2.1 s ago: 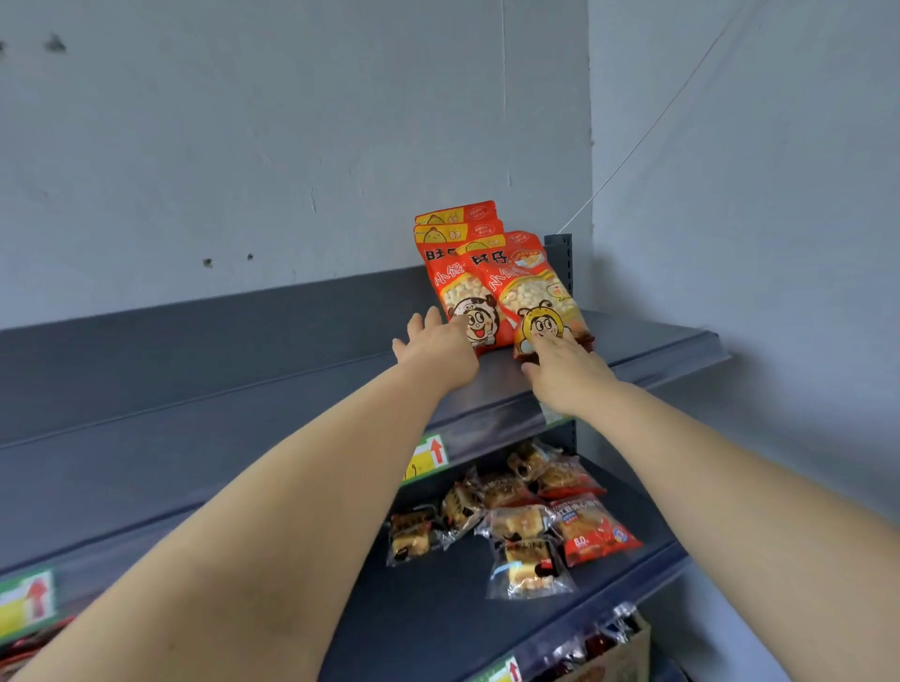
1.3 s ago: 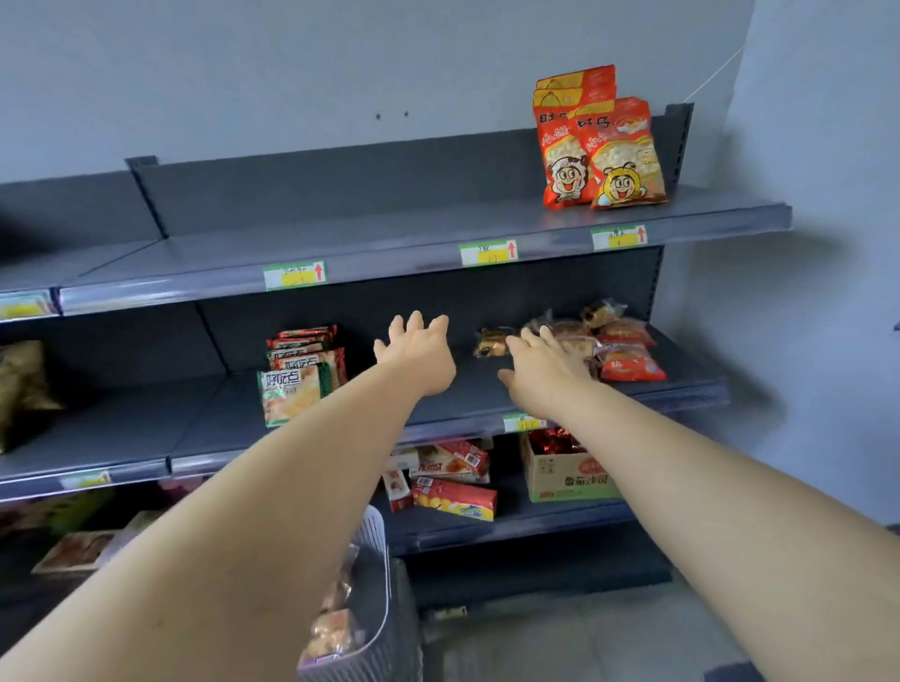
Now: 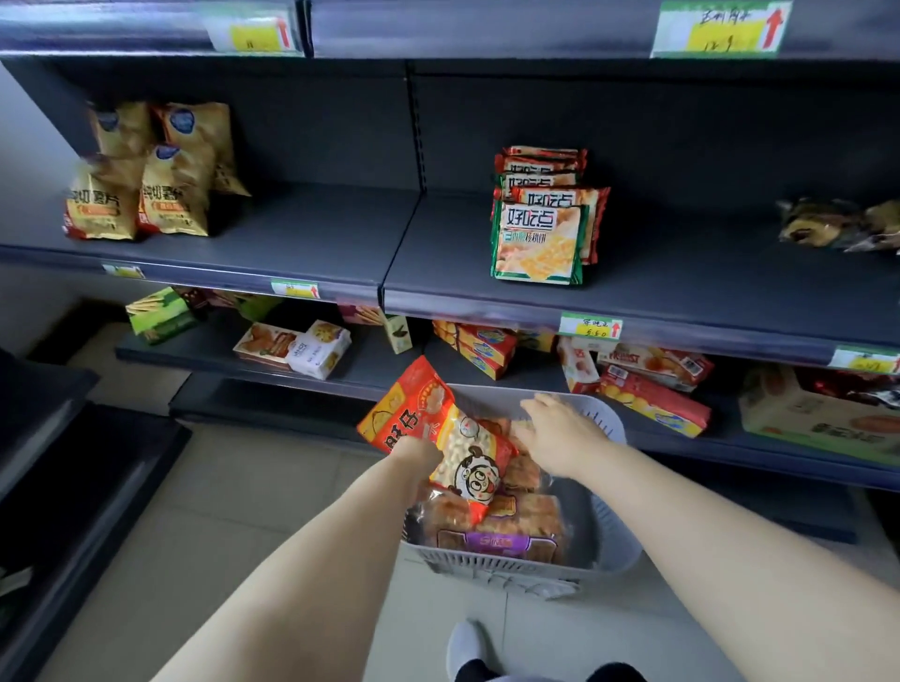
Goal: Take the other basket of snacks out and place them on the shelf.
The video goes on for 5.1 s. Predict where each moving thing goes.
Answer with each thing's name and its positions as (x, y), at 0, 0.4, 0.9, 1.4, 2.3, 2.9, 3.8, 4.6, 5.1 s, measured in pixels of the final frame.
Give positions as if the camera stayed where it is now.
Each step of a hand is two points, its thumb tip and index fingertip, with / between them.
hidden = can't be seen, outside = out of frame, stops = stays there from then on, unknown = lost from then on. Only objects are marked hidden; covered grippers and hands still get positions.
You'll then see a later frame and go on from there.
red Wangzai mini-bun snack bag: (480, 462) (470, 443) (459, 423) (496, 415) (798, 399) outside outside outside outside
right hand: (516, 421)/(522, 399) (526, 426)/(525, 401) (549, 431)/(544, 406) (533, 448)/(565, 397) (805, 470)/(823, 450) outside outside outside outside

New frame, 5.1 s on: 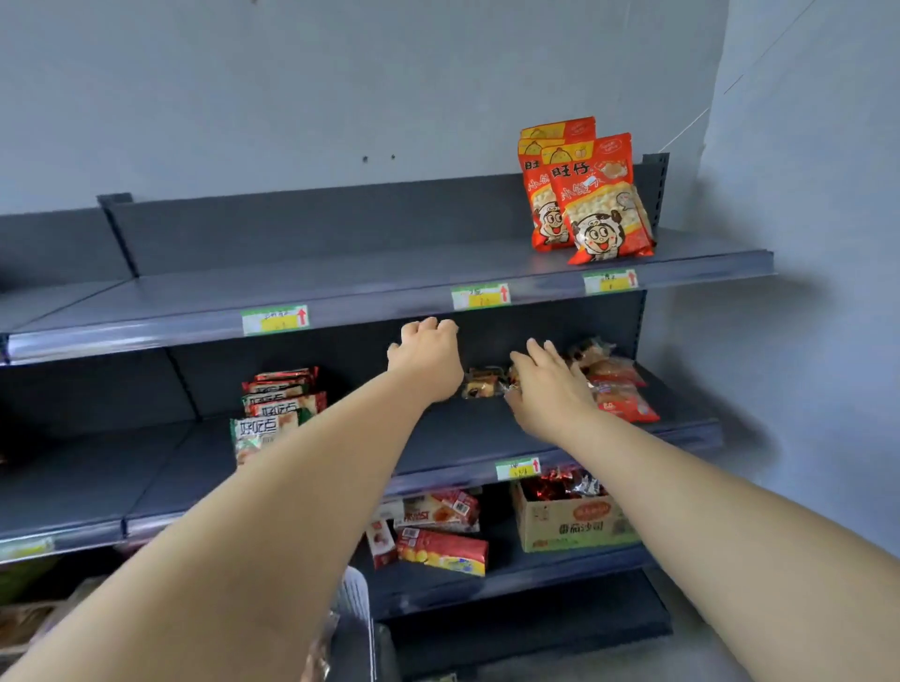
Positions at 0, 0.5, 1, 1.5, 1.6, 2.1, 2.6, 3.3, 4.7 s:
purple-label sachima pack: outside outside outside outside outside outside outside outside (205, 640)
left hand: (442, 361)/(448, 324) (256, 539)/(270, 499) (164, 648)/(175, 611) outside outside outside outside outside (195, 579)/(193, 576)
right hand: (508, 387)/(515, 348) (389, 500)/(394, 459) (297, 595)/(313, 562) (291, 651)/(309, 627) (295, 662)/(310, 638) (315, 652)/(319, 634) (321, 636)/(317, 623) (311, 644)/(314, 624) (219, 583)/(292, 565)

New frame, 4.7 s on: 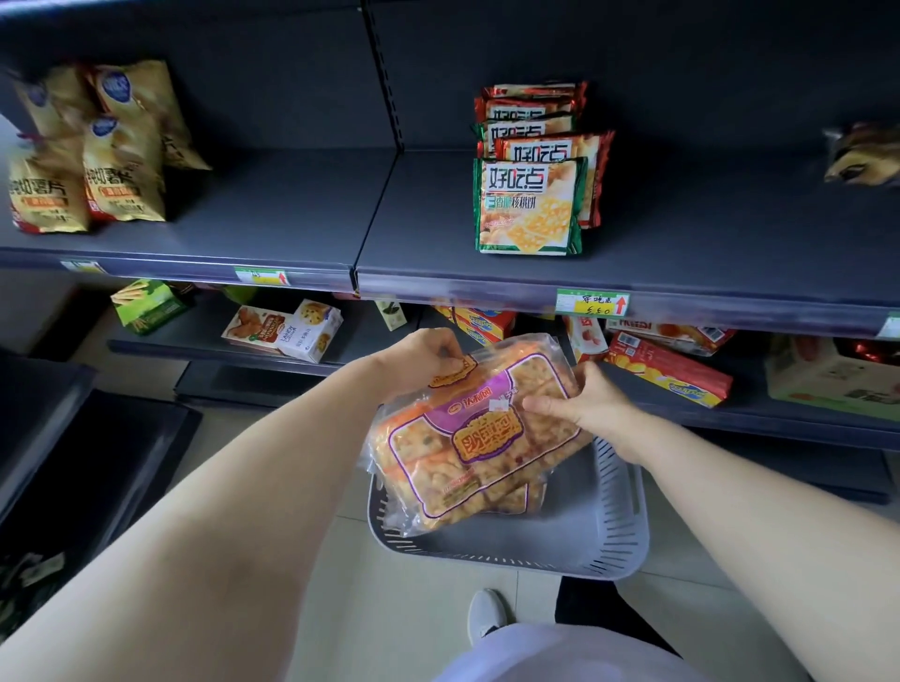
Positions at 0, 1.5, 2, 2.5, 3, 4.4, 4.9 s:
purple-label sachima pack: (478, 433) (433, 587) (216, 559) outside outside outside outside
left hand: (457, 365)/(457, 363) (314, 561)/(339, 572) (49, 533)/(119, 520) outside outside outside outside
right hand: (516, 398)/(560, 374) (546, 518)/(562, 494) (324, 509)/(401, 444) (13, 368)/(89, 313) (51, 35)/outside outside outside

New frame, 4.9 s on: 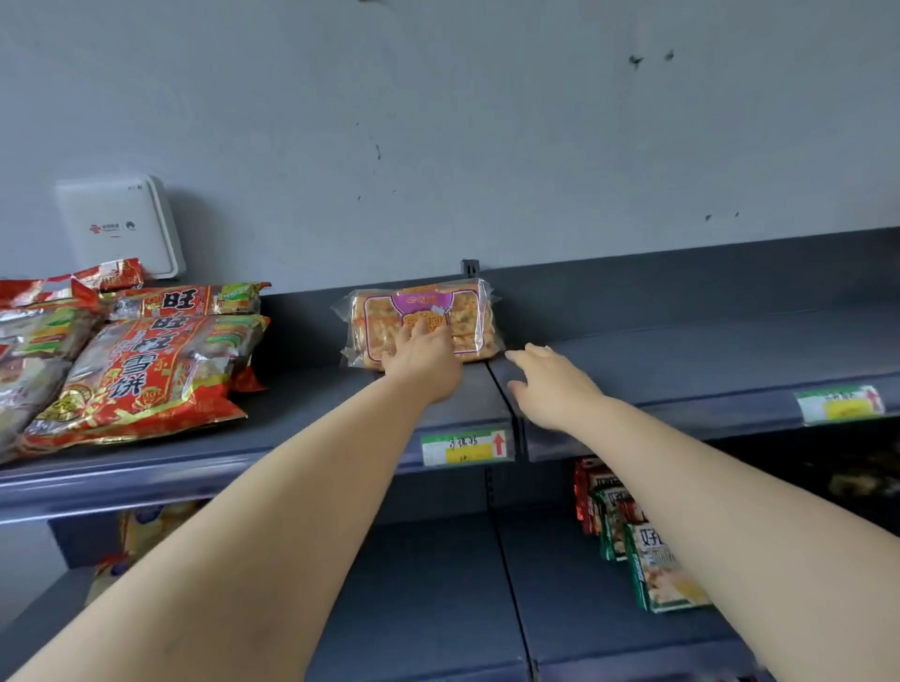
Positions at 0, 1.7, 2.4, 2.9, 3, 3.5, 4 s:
right hand: (511, 377)/(508, 345) outside outside outside outside outside outside

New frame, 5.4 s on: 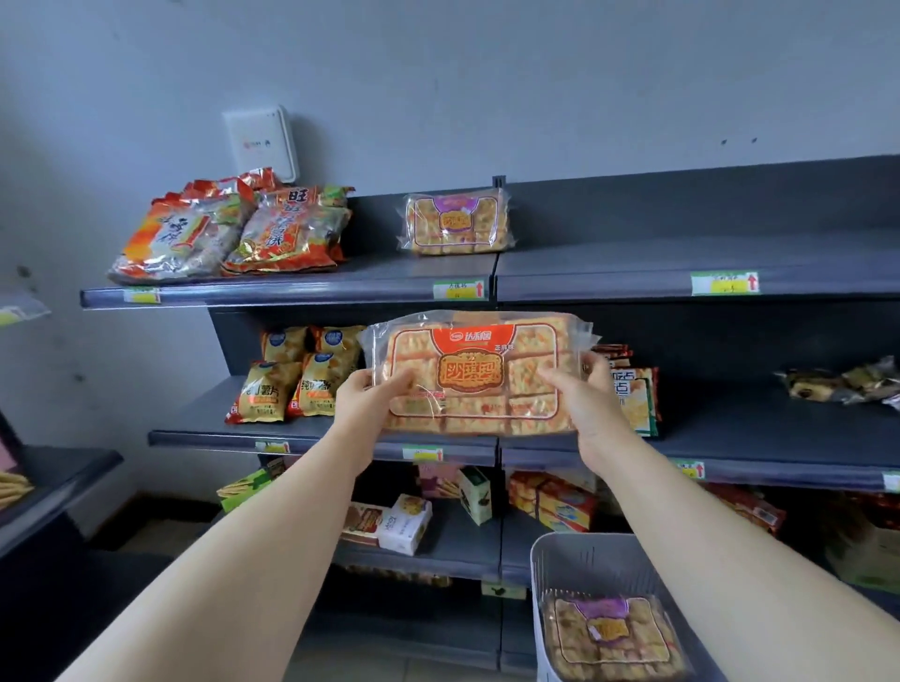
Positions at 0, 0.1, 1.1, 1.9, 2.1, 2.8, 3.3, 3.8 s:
red-label sachima pack: (472, 374) (472, 338) (448, 212) (450, 224) (449, 222) (453, 232) stops
left hand: (411, 368)/(395, 375) (415, 336)/(397, 344) (403, 211)/(390, 205) (422, 262)/(429, 243) (421, 256)/(428, 243) (513, 299)/(528, 292) (614, 495)/(597, 475) (585, 566)/(572, 559)
right hand: (539, 366)/(562, 356) (536, 323)/(550, 315) (504, 209)/(515, 185) (462, 252)/(473, 249) (459, 252)/(475, 244) (557, 315)/(561, 291) (685, 494)/(689, 466) (684, 573)/(687, 565)

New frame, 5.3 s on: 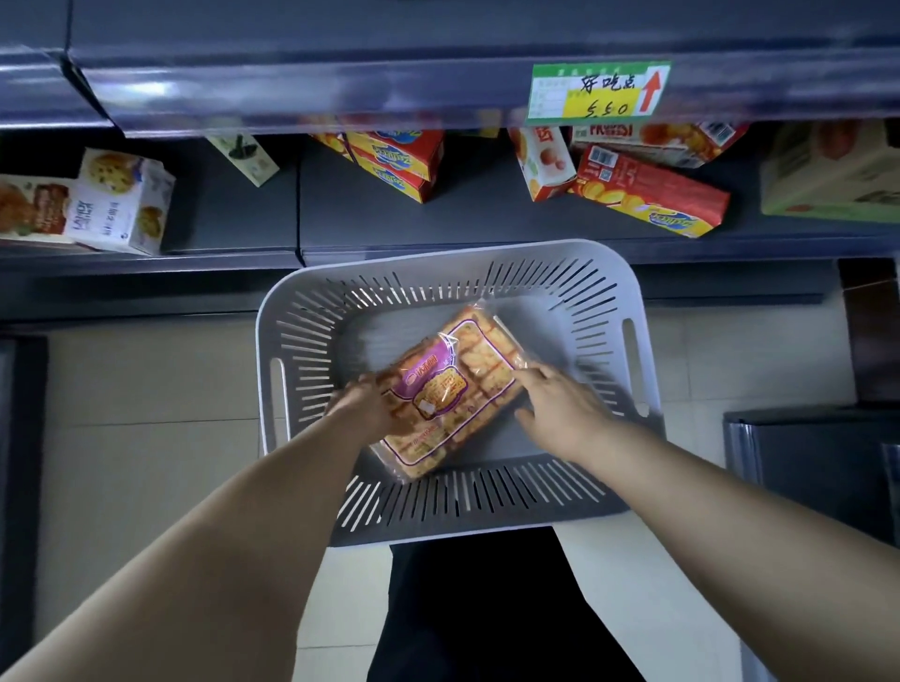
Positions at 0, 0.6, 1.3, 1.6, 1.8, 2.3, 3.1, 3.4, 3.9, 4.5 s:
purple-label sachima pack: (443, 389) (432, 377) (424, 385) (350, 423) (199, 498) hidden hidden hidden hidden hidden
left hand: (420, 434)/(388, 388) (391, 363)/(389, 363) (335, 367)/(272, 300) (257, 461)/(203, 380) (61, 547)/outside unknown
right hand: (512, 405)/(510, 365) (485, 376)/(480, 326) (459, 382)/(458, 291) (393, 418)/(397, 307) (289, 481)/(295, 329) outside unknown

